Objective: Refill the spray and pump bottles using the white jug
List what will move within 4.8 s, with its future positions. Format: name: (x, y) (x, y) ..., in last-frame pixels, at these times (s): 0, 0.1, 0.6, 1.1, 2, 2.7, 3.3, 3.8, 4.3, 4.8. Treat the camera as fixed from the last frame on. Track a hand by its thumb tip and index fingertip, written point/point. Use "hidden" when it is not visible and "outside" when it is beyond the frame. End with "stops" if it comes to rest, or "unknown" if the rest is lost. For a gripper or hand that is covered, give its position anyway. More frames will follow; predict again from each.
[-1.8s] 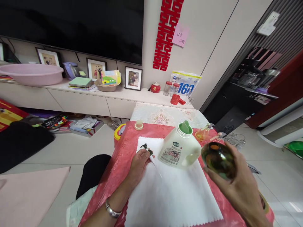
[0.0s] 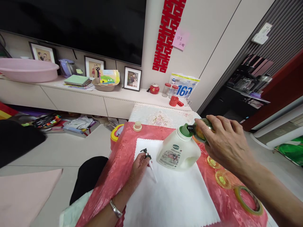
green round pump bottle: (203, 131) (202, 131) (202, 129) (205, 128) (205, 123) (204, 120) (214, 126) (189, 191) (172, 197) (166, 201)
black pump head with tube: (147, 155) (147, 155) (147, 155) (147, 155) (147, 155) (147, 155) (147, 155) (141, 153) (141, 157) (149, 168)
left hand: (150, 157)/(149, 156) (150, 157)/(149, 156) (150, 157)/(149, 156) (150, 157)/(149, 156) (150, 157)/(149, 156) (150, 157)/(149, 156) (151, 157)/(149, 156) (145, 152)/(143, 154) (145, 158)/(140, 157) (154, 172)/(151, 167)
right hand: (210, 134)/(198, 122) (210, 134)/(198, 122) (211, 133)/(198, 122) (213, 132)/(198, 122) (212, 130)/(195, 123) (203, 127)/(191, 121) (220, 132)/(204, 120) (184, 201)/(188, 171) (168, 209)/(173, 178) (160, 211)/(169, 180)

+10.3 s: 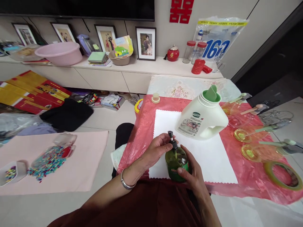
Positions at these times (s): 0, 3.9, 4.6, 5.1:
green round pump bottle: (177, 163) (168, 94) stops
black pump head with tube: (172, 139) (168, 81) stops
ribbed clear yellow spray bottle: (257, 153) (181, 181) (183, 173) (183, 169)
gray trigger spray head with tube: (292, 148) (198, 161) (190, 149) (191, 145)
left hand: (176, 146)/(175, 139) (198, 186)/(193, 163) (193, 170)/(190, 152) (192, 163)/(192, 149)
right hand: (178, 168)/(181, 146) (188, 199)/(177, 167) (183, 188)/(178, 151) (181, 180)/(179, 152)

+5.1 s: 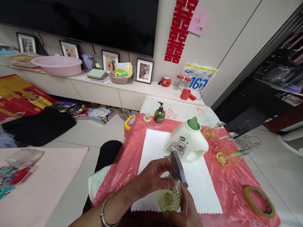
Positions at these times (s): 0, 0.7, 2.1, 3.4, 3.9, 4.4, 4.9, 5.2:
ribbed clear yellow spray bottle: (169, 196) (213, 180) (212, 127) (211, 125) (212, 124) (213, 123) stops
gray trigger spray head with tube: (178, 168) (153, 149) stops
left hand: (178, 188)/(179, 173) (158, 154)/(157, 153) (159, 158)/(157, 157) stops
right hand: (168, 210)/(167, 176) (205, 182)/(216, 165) (222, 131)/(218, 115) (224, 129)/(215, 114) (225, 130)/(214, 114) (225, 128)/(214, 114) (223, 125)/(213, 113) (224, 124)/(213, 113)

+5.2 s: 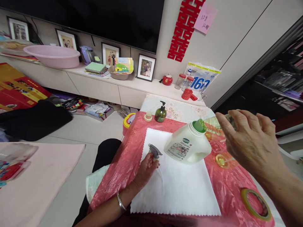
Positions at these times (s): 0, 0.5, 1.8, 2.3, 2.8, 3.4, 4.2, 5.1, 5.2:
ribbed clear yellow spray bottle: (220, 125) (221, 123) (233, 120) (237, 151) (191, 196) (179, 195) (174, 194) stops
gray trigger spray head with tube: (155, 151) (155, 151) (155, 151) (155, 151) (151, 144) (143, 141) (164, 157) (166, 162) (166, 161)
left hand: (159, 160)/(158, 158) (159, 160)/(158, 158) (159, 160)/(157, 159) (160, 160)/(157, 157) (159, 150)/(155, 148) (152, 148)/(148, 143) (171, 172)/(168, 164) (171, 175)/(170, 168) (172, 176)/(171, 168)
right hand: (231, 128)/(220, 116) (233, 127)/(220, 115) (233, 126)/(219, 116) (230, 157)/(238, 133) (190, 202)/(194, 179) (177, 205)/(183, 178) (169, 204)/(178, 178) stops

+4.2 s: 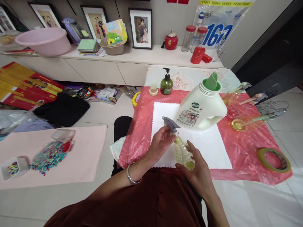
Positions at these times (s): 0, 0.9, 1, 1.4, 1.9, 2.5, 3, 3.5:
ribbed clear yellow spray bottle: (184, 154) (185, 155) (184, 155) (183, 155) (181, 155) (179, 157) (178, 159) (177, 159)
right hand: (179, 161)/(187, 141) (179, 160)/(187, 141) (178, 160)/(186, 141) (178, 161)/(185, 141) (177, 160)/(184, 141) (179, 160)/(182, 142) (183, 161)/(179, 143) (182, 162)/(177, 145)

